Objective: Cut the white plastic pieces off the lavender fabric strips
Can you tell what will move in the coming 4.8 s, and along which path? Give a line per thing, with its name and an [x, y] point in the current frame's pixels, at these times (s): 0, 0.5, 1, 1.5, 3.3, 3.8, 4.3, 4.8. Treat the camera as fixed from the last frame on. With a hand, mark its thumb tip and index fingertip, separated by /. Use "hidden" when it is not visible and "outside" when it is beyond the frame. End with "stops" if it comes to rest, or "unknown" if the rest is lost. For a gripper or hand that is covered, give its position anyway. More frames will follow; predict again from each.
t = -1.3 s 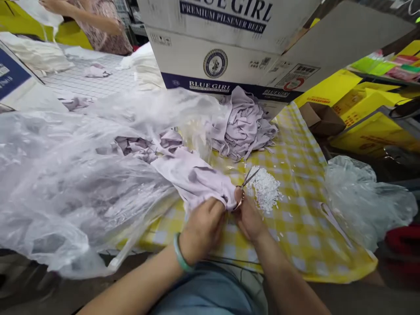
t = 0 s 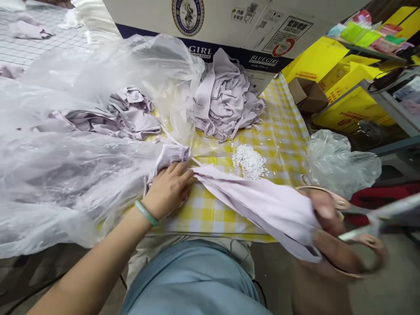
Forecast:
rose-gold handled scissors: [302, 186] [340, 203] [404, 179] [215, 185] [244, 178] [240, 191] stops
lavender fabric strip: [229, 188] [248, 209] [276, 186] [203, 182] [217, 173] [231, 178] [234, 178] [235, 179]
small bundle of lavender fabric strips: [167, 163] [172, 175] stops
left hand: [192, 186]/[200, 172] [199, 177]/[210, 173] [213, 211]/[210, 210] [187, 196]/[196, 207] [220, 167]/[225, 178] [231, 176]/[235, 189] [234, 176]/[236, 191] [237, 178]/[239, 192]

